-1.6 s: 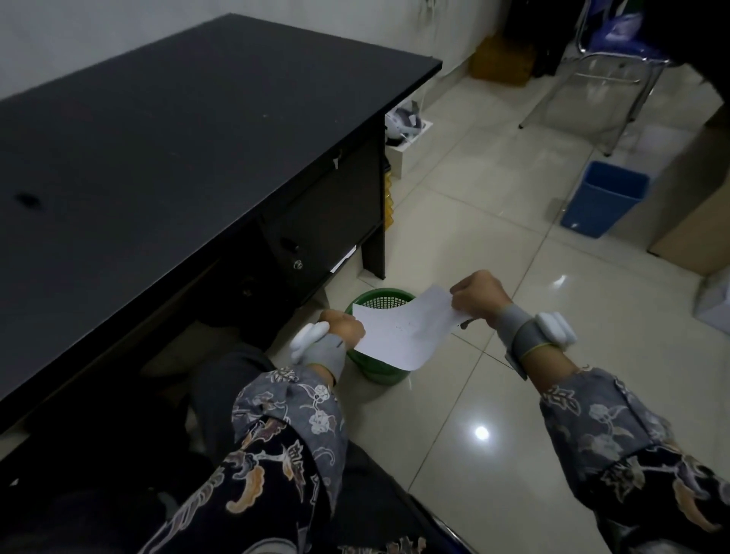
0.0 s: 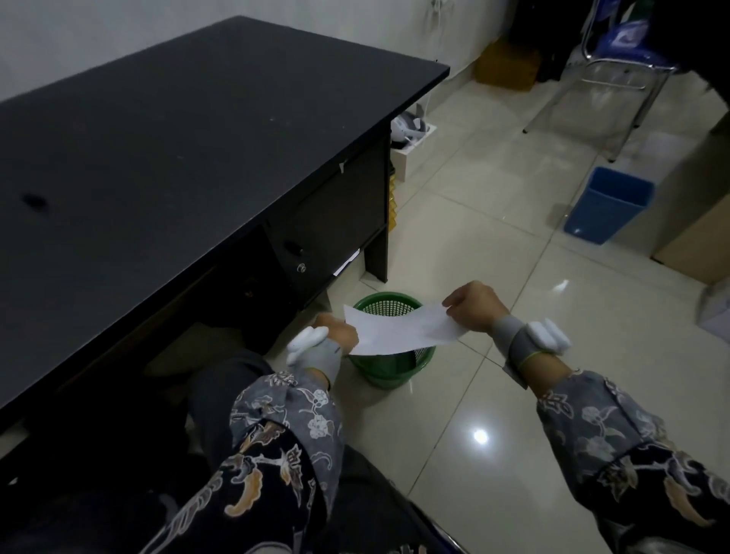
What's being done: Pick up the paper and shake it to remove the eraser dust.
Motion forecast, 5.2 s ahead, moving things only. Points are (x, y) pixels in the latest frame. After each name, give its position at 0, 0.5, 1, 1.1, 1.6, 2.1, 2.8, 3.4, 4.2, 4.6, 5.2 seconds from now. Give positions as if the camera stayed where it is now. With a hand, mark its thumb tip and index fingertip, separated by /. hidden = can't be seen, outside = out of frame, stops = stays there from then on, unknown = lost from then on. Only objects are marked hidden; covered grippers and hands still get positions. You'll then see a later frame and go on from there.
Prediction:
white sheet of paper: (401, 331) (399, 339) (396, 332) (393, 339) (385, 317) (404, 350) (378, 325) (411, 266) (259, 87) outside outside
right hand: (455, 313)/(443, 308) (447, 305)/(438, 299) (438, 300)/(436, 292) (437, 298)/(433, 291) (455, 321)/(442, 321) (456, 321)/(453, 332) (454, 329)/(448, 329) (479, 283)/(471, 293) (335, 105)/(332, 57) (28, 168)/(6, 120) (4, 221)/(15, 220)

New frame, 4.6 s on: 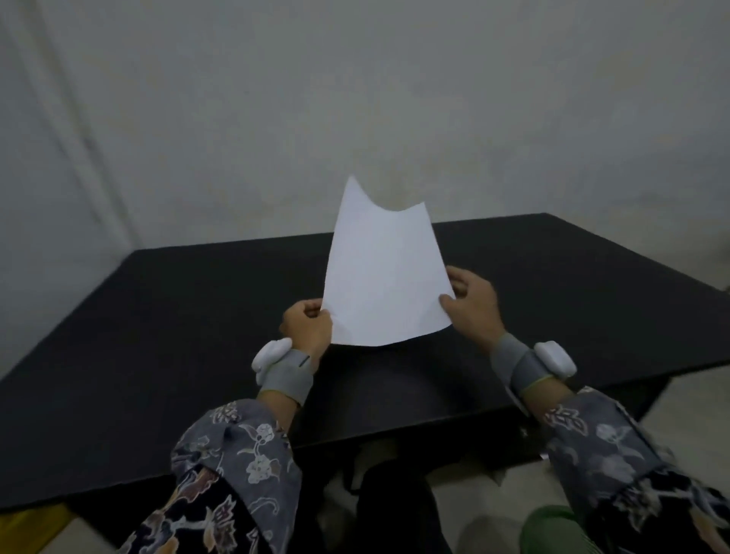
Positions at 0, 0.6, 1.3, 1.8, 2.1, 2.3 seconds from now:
white sheet of paper: (383, 274) (338, 303) stops
small black eraser: hidden hidden (394, 282) (372, 294) stops
left hand: (321, 311)/(322, 300) (295, 331)/(274, 310) (322, 327)/(308, 317) (332, 324)/(315, 312) stops
right hand: (444, 297)/(444, 268) (395, 310)/(395, 310) (389, 286)/(389, 283) (374, 295)/(371, 282) (376, 301)/(375, 283) (374, 302)/(374, 281)

